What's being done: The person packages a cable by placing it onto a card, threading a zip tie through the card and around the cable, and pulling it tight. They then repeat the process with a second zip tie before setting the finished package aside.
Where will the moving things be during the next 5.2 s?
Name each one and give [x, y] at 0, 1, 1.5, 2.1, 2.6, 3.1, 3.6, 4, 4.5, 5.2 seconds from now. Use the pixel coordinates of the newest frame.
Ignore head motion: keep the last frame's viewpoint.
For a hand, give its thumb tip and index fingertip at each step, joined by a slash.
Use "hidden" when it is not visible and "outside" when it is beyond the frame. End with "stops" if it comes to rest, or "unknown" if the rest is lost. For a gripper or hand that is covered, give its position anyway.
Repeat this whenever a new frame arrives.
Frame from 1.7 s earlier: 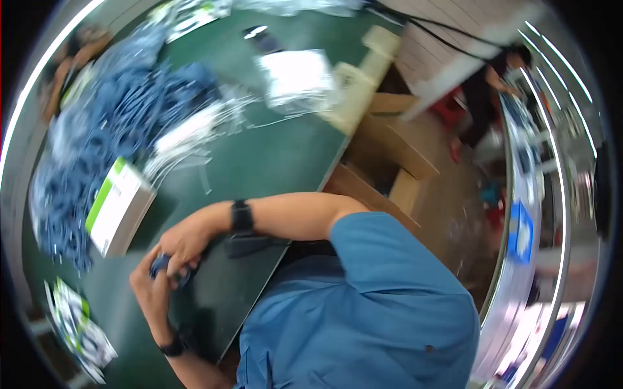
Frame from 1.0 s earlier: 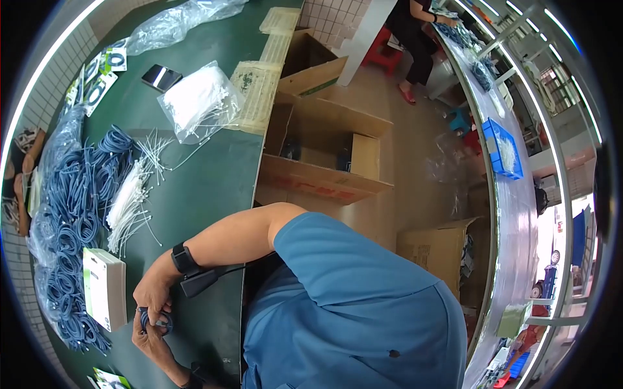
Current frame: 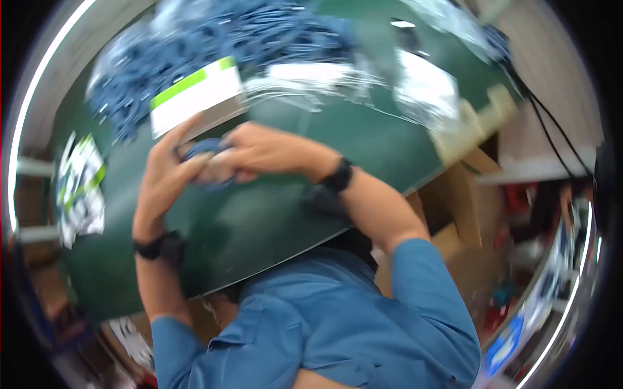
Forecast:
coiled blue USB cable: [207, 160] [210, 149] [196, 162] [227, 208] [235, 177] [242, 124] [258, 104] [256, 106] [304, 64] [248, 109]
green and white packaging card: [196, 95] [196, 95] [196, 95] [196, 95] [196, 95] [196, 95] [196, 95] [195, 88] [206, 115] [233, 172]
left hand: [208, 162]/[202, 121] [237, 173]/[230, 154] [218, 186]/[210, 181] [232, 245]/[237, 241] [235, 216]/[242, 216] [217, 163]/[230, 150] [187, 136]/[184, 83] [180, 133]/[179, 82] [137, 127]/[134, 113] [213, 176]/[213, 156]
right hand: [216, 167]/[226, 179] [216, 142]/[213, 126] [227, 173]/[197, 125] [264, 245]/[251, 229] [259, 220]/[256, 203] [254, 178]/[254, 167] [261, 147]/[261, 138] [257, 147]/[256, 138] [285, 119]/[294, 106] [244, 152]/[249, 142]

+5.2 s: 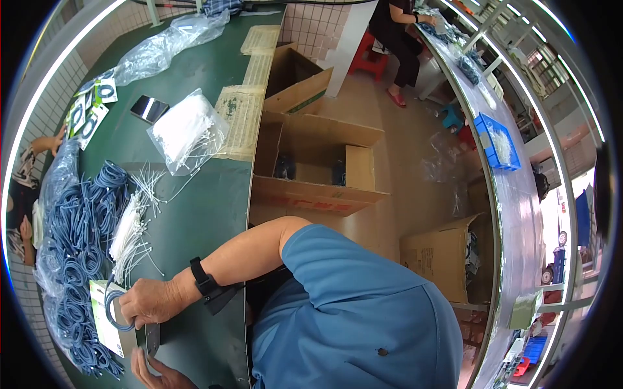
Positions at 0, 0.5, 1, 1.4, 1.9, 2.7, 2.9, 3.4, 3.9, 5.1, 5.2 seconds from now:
coiled blue USB cable: [117, 309] [139, 342] [124, 341] [135, 342] [149, 347] [156, 345] [154, 344] [154, 342] [150, 350] [159, 346] [162, 346]
green and white packaging card: [151, 342] [167, 349] [141, 345] [142, 343] [160, 347] [168, 344] [167, 345] [167, 341] [159, 342] stops
left hand: [146, 355]/[135, 347] [169, 356]/[168, 343] [155, 354]/[146, 345] [156, 349]/[148, 340] [155, 350]/[159, 342] [152, 347]/[160, 343] [148, 347]/[160, 342] [157, 345]/[163, 340] [156, 350]/[151, 347] [161, 352]/[155, 352] [165, 351]/[158, 352]
right hand: [142, 328]/[136, 323] [165, 344]/[158, 348] [146, 343]/[135, 345] [155, 342]/[145, 346] [172, 348]/[161, 351] [176, 347]/[165, 349] [176, 347]/[164, 349] [174, 348]/[163, 350] [159, 346]/[151, 349] [116, 299]/[121, 296] [116, 303]/[121, 301]

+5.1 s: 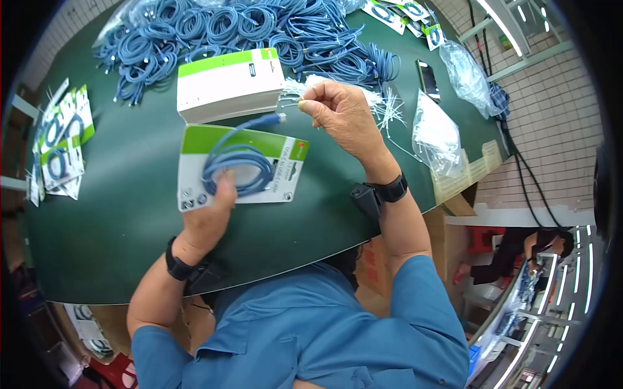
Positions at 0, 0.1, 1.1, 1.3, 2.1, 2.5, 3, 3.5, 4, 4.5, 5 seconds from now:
coiled blue USB cable: [237, 171] [243, 177] [256, 201] [267, 207] hidden hidden hidden [337, 241] [234, 128] [262, 109] [265, 113]
green and white packaging card: [240, 166] [245, 173] [255, 190] [262, 192] [296, 255] [295, 257] [292, 259] [292, 250] [248, 125] [272, 107] [266, 107]
white zip tie: [298, 101] [289, 105] [289, 119] [288, 114] [296, 175] [290, 183] [287, 205] [276, 196] [247, 187] [276, 162] [267, 178]
left hand: [228, 175]/[221, 166] [235, 182]/[228, 172] [248, 206]/[241, 189] [258, 202]/[256, 185] [273, 250]/[290, 231] unknown
right hand: [302, 102]/[305, 108] [296, 101]/[298, 108] [294, 124]/[292, 122] [295, 122]/[293, 121] [286, 188]/[282, 178] [282, 197]/[279, 185] [279, 217]/[273, 209] [279, 203]/[274, 194] [286, 171]/[285, 170] [281, 155]/[273, 145] [271, 165]/[266, 163]

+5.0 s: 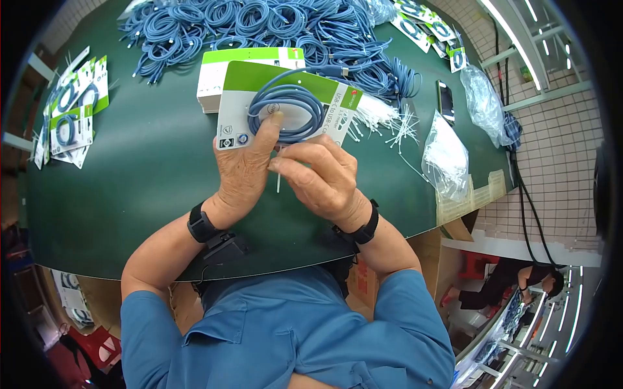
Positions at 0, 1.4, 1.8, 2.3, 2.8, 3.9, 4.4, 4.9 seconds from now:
coiled blue USB cable: [285, 113] [294, 102] [293, 103] [294, 107] [301, 115] stops
green and white packaging card: [287, 107] [287, 102] [288, 101] [291, 106] [299, 115] [297, 107] [298, 109] [302, 112]
white zip tie: [278, 177] [288, 177] [284, 184] [295, 179] [319, 111] [304, 148] [301, 154] [297, 156]
left hand: [281, 126]/[273, 110] [281, 113]/[275, 95] [281, 113]/[279, 95] [277, 116]/[268, 95] [291, 127]/[292, 115] [290, 127]/[289, 116] [293, 130]/[292, 120] [292, 134]/[292, 128]
right hand: [284, 165]/[280, 163] [279, 169]/[286, 164] [275, 184]/[280, 181] [284, 159]/[297, 153] [305, 130]/[311, 122] [307, 153]/[307, 153] [306, 145]/[309, 143] [308, 147]/[305, 144]

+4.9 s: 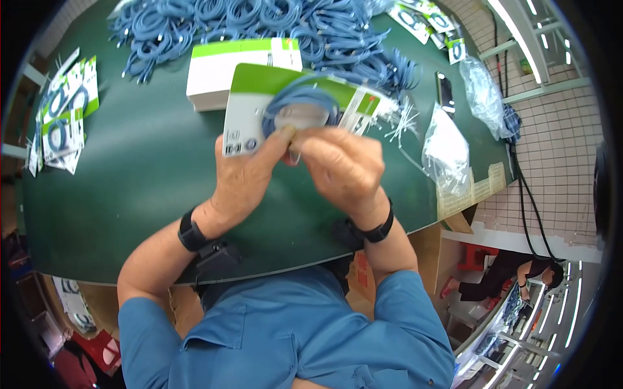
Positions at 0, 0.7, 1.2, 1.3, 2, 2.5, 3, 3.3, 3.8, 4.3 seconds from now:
coiled blue USB cable: [301, 112] [295, 111] [317, 140] [318, 144] [313, 143] [297, 182] [256, 135] [260, 158] [263, 169] [263, 173]
green and white packaging card: [298, 107] [298, 107] [322, 133] [323, 137] [320, 143] [307, 171] [267, 131] [269, 150] [272, 158] [267, 162]
white zip tie: [293, 156] [293, 149] [308, 165] [301, 166] [302, 166] [321, 154] [285, 169] [266, 177] hidden hidden
left hand: [288, 131]/[288, 124] [283, 126]/[285, 116] [298, 147]/[300, 122] [301, 150]/[303, 125] [307, 149]/[306, 126] [299, 173]/[296, 161] [253, 150]/[243, 123] [220, 149]/[195, 103] [247, 165]/[258, 133] [244, 165]/[250, 155]
right hand: [305, 145]/[301, 142] [308, 141]/[307, 135] [359, 121]/[337, 109] [353, 141]/[330, 129] [341, 118]/[326, 117] [329, 133]/[332, 142] [310, 135]/[310, 115] [302, 144]/[305, 126] [280, 156]/[283, 141] [278, 159]/[279, 150]

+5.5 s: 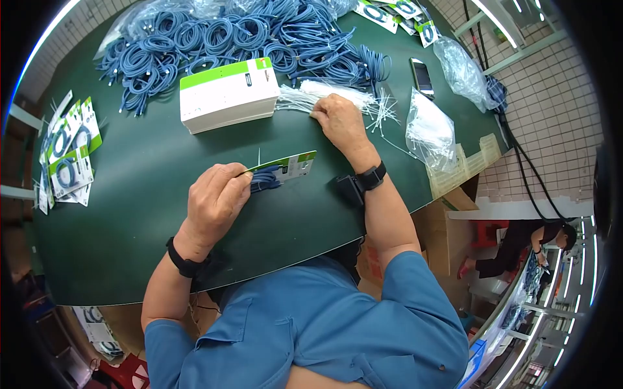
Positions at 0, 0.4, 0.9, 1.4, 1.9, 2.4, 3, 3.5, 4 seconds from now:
coiled blue USB cable: [264, 180] [268, 181] [288, 189] [280, 185] [272, 185] [277, 187] [279, 186] [285, 193] [285, 191]
green and white packaging card: [274, 169] [278, 172] [299, 181] [291, 177] [286, 178] [291, 179] [293, 179] [295, 188] [296, 185]
white zip tie: [259, 157] [267, 157] [290, 166] [277, 162] [268, 163] [274, 163] [276, 163] [279, 178] [279, 176]
white zip tie: hidden hidden hidden hidden [320, 113] [321, 93] [307, 105] [288, 134] [281, 143]
left hand: [246, 180]/[246, 177] [248, 180]/[250, 179] [266, 184]/[270, 183] [259, 183]/[261, 180] [256, 183]/[255, 180] [259, 186]/[259, 185] [260, 186]/[261, 182] [267, 196]/[267, 191] [269, 193]/[269, 189]
right hand: [314, 114]/[319, 111] [322, 114]/[325, 111] [305, 120]/[309, 115] [305, 120]/[311, 116] [319, 115]/[318, 109] [314, 110]/[314, 110] [305, 108]/[305, 112] [280, 139]/[283, 143] [271, 161]/[278, 164]

